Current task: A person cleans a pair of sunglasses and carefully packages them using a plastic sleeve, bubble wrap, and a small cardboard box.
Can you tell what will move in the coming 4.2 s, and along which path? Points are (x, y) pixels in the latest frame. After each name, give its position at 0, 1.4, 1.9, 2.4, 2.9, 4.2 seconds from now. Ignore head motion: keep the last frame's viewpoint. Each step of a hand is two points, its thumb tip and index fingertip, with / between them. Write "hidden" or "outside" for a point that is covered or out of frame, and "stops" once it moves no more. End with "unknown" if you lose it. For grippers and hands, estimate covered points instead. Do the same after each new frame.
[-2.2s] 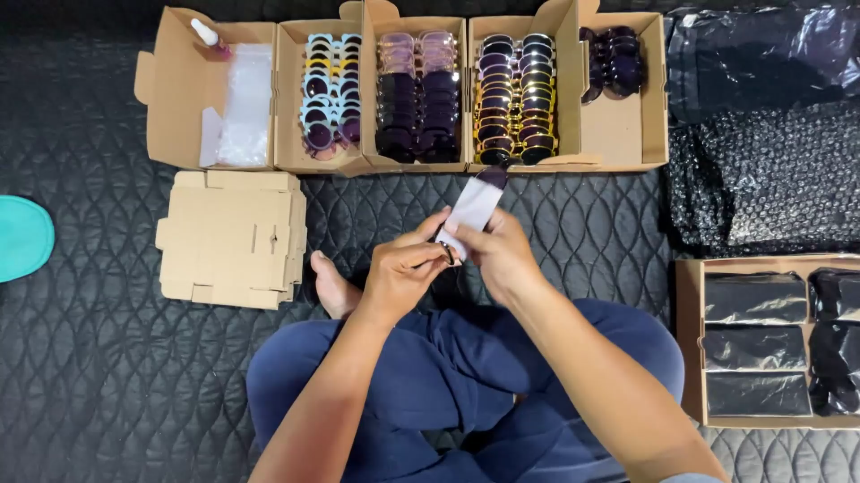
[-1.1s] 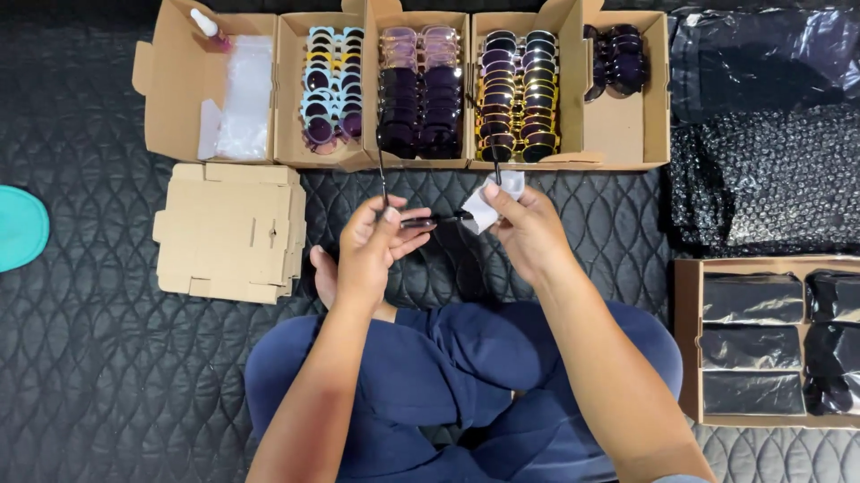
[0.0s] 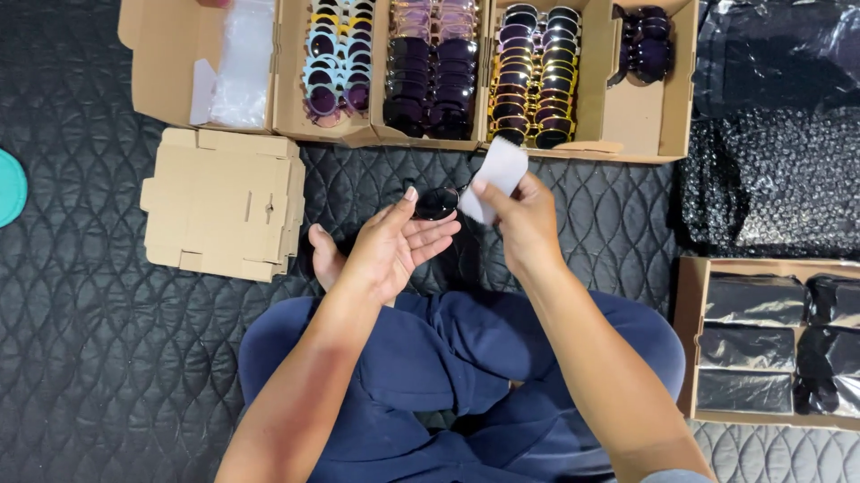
white cleaning cloth: (494, 178) (456, 201) (452, 213) (518, 180) (480, 192) (503, 193)
right hand: (474, 179)/(487, 178) (426, 210)/(454, 196) (420, 222)/(447, 203) (510, 157)/(508, 165) (466, 186)/(474, 190) (502, 170)/(486, 189)

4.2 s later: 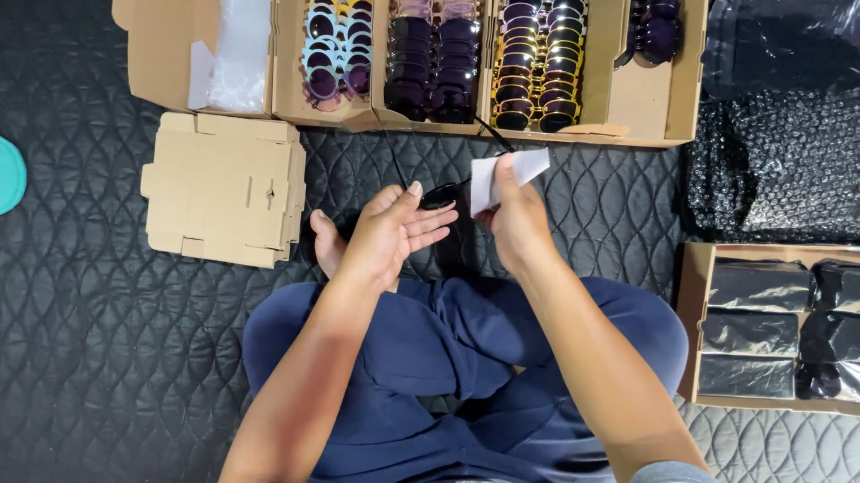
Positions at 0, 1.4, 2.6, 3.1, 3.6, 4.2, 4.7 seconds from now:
black sunglasses: (464, 188) (454, 191) (485, 100) (480, 98) (465, 201) (482, 204) (435, 197)
white cleaning cloth: (505, 177) (537, 171) (559, 178) (557, 175) (540, 168) (502, 178) (524, 188)
left hand: (420, 184)/(422, 199) (397, 163)/(407, 146) (412, 148)/(421, 143) (408, 146)/(414, 146) (405, 151)/(422, 142) (377, 189)/(449, 175) (385, 138)/(399, 128)
right hand: (504, 154)/(488, 174) (511, 160)/(515, 140) (545, 143)/(552, 140) (538, 147)/(549, 140) (512, 145)/(516, 145) (478, 173)/(478, 174) (516, 161)/(508, 158)

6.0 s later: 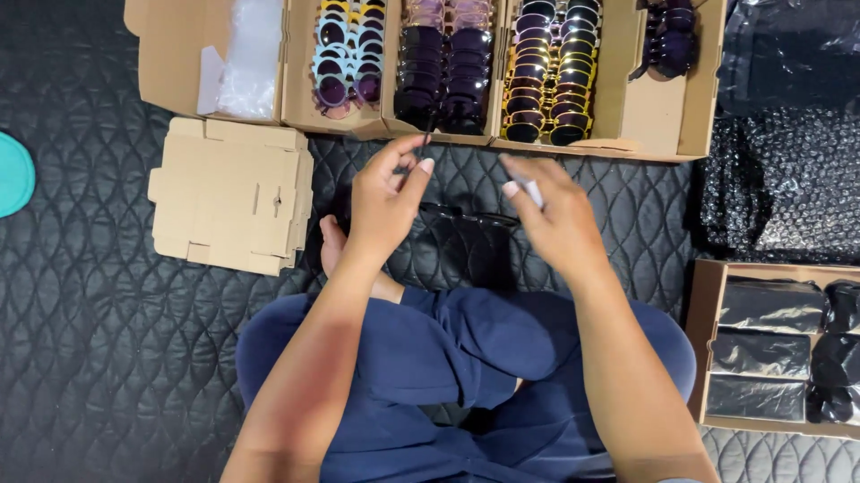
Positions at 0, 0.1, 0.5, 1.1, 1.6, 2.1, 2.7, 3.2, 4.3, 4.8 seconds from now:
black sunglasses: (464, 212) (454, 205) (455, 203) (500, 179) (515, 168) (513, 170) (515, 162) (524, 155) (493, 190) (483, 175)
white cleaning cloth: (532, 195) (499, 205) (468, 239) (474, 235) (472, 233) (185, 65) hidden hidden (212, 69) (212, 69)
clear plastic sleeve: hidden hidden hidden hidden hidden hidden (259, 50) outside (396, 140) (392, 147)
left hand: (426, 163)/(425, 138) (430, 165)/(426, 138) (434, 169)/(433, 131) (455, 199)/(450, 172) (446, 237)/(452, 234) (159, 90)/(162, 80) (248, 65)/(222, 54) (207, 31)/(189, 23) (415, 123)/(399, 142) (431, 138)/(412, 139)
right hand: (507, 187)/(503, 162) (475, 214)/(486, 183) (469, 215)/(470, 191) (492, 189)/(502, 163) (503, 185)/(524, 164) (504, 182)/(517, 173) (511, 167)/(515, 157) (530, 151)/(512, 149) (489, 201)/(501, 176) (489, 185)/(493, 165)

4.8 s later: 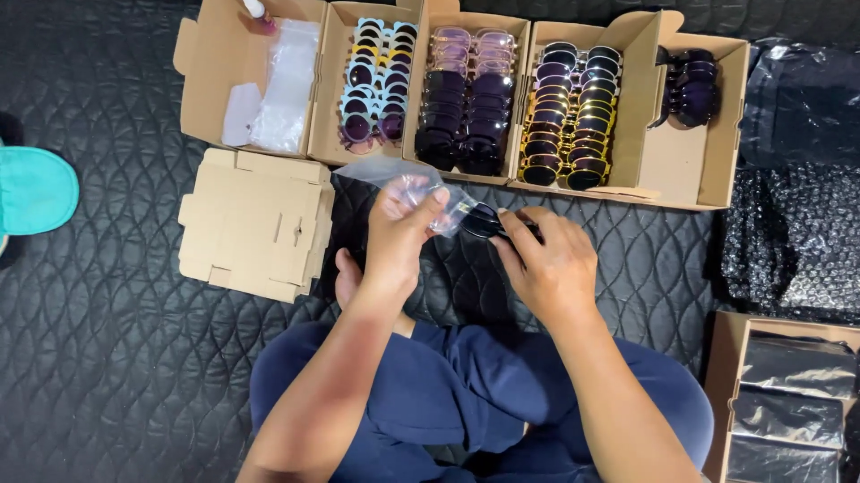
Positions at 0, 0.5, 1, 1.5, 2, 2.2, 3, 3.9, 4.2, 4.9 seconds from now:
black sunglasses: (494, 223) (473, 214) (456, 196) (444, 198) (444, 210) (505, 212) (495, 260) stops
clear plastic sleeve: (407, 192) (425, 190) (439, 182) (433, 191) (457, 204) (514, 205) (496, 254) stops
left hand: (445, 186)/(427, 184) (461, 200)/(436, 164) (507, 204)/(467, 184) (491, 207)/(457, 194) (507, 231)/(486, 204) (467, 222)/(461, 180) (499, 227)/(496, 217) (498, 240)/(500, 232) (494, 240)/(501, 232) (488, 245)/(491, 237)
right hand: (500, 233)/(505, 215) (503, 239)/(522, 208) (507, 223)/(523, 221) (503, 228)/(508, 222) (514, 226)/(515, 224) (573, 207)/(581, 211) (524, 223)/(523, 223) (514, 237)/(515, 239) (516, 236)/(515, 236) (517, 242)/(520, 242)

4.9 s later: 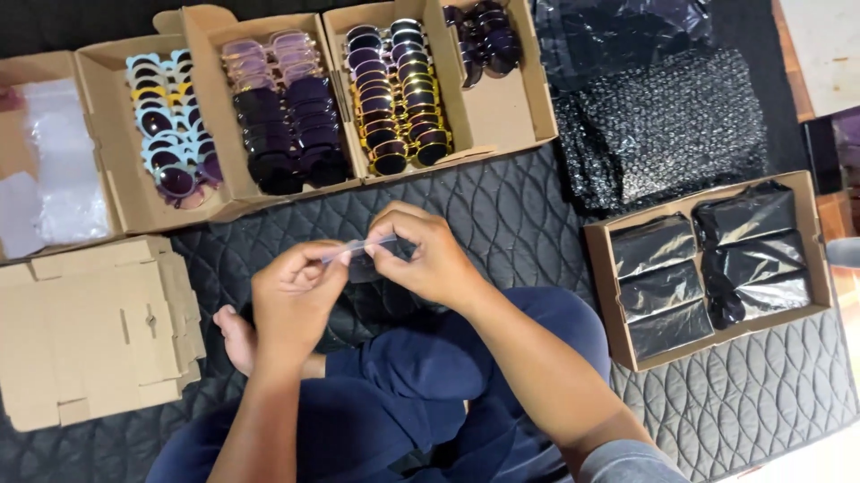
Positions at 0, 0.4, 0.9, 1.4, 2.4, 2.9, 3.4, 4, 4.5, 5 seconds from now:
black sunglasses: (360, 272) (365, 270) (372, 274) (372, 299) (377, 287) (374, 280) (413, 311) (498, 414) (545, 419) (541, 414)
clear plastic sleeve: (357, 266) (363, 264) (370, 268) (364, 284) (364, 276) (362, 270) (400, 307) (490, 410) (537, 414) (533, 409)
black bubble wrap sheet: (665, 131) (665, 131) (665, 131) (665, 131) (676, 133) (699, 117) (598, 239) (545, 388) stops
left hand: (346, 259)/(346, 250) (326, 263)/(326, 254) (330, 260)/(334, 252) (347, 264)/(344, 247) (331, 258)/(329, 240) (317, 256)/(317, 228) (343, 302)/(339, 272) (430, 399)/(431, 359) (479, 407)/(472, 387) (470, 393)/(453, 365)
right hand: (369, 246)/(371, 246) (378, 244)/(378, 240) (384, 241)/(378, 243) (422, 235)/(410, 219) (655, 151)/(648, 146) (759, 109)/(774, 111) (583, 332)/(582, 337) outside/(561, 457) (592, 443)/(625, 425) (588, 436)/(613, 444)

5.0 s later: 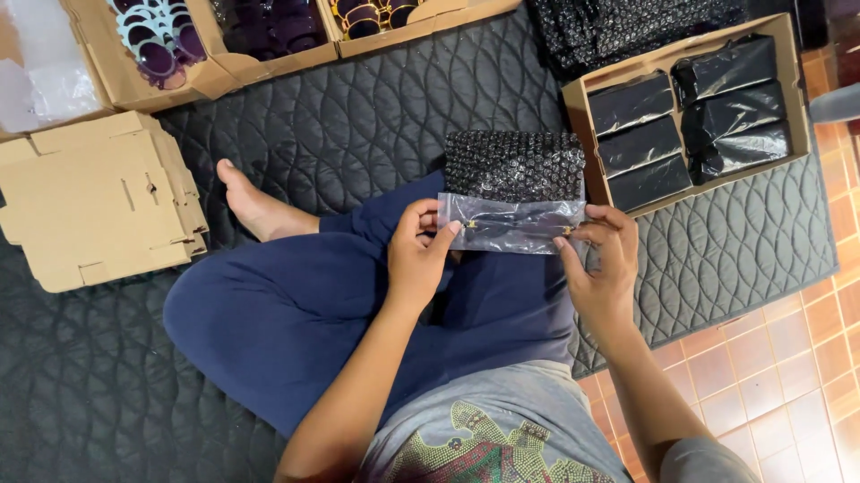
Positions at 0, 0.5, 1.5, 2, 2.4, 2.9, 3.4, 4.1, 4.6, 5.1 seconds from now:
black bubble wrap sheet: (513, 178) (506, 175) (507, 191) (507, 190) (507, 191) (506, 190) (501, 191) (504, 189) (511, 187) (510, 184)
left hand: (455, 225)/(437, 204) (443, 226)/(448, 224) (447, 247)/(456, 237) (446, 232)/(455, 234) (448, 226)/(454, 209) (447, 232)/(460, 215) (472, 252)/(464, 223) (456, 242)/(461, 232) (457, 237)/(460, 238) (474, 239)/(462, 237)
right hand: (560, 233)/(581, 232) (548, 254)/(557, 231) (567, 245)/(562, 245) (567, 239)/(563, 235) (574, 225)/(558, 219) (552, 251)/(548, 211) (563, 239)/(552, 213) (564, 238)/(558, 222) (567, 245)/(570, 219) (567, 232)/(578, 220)

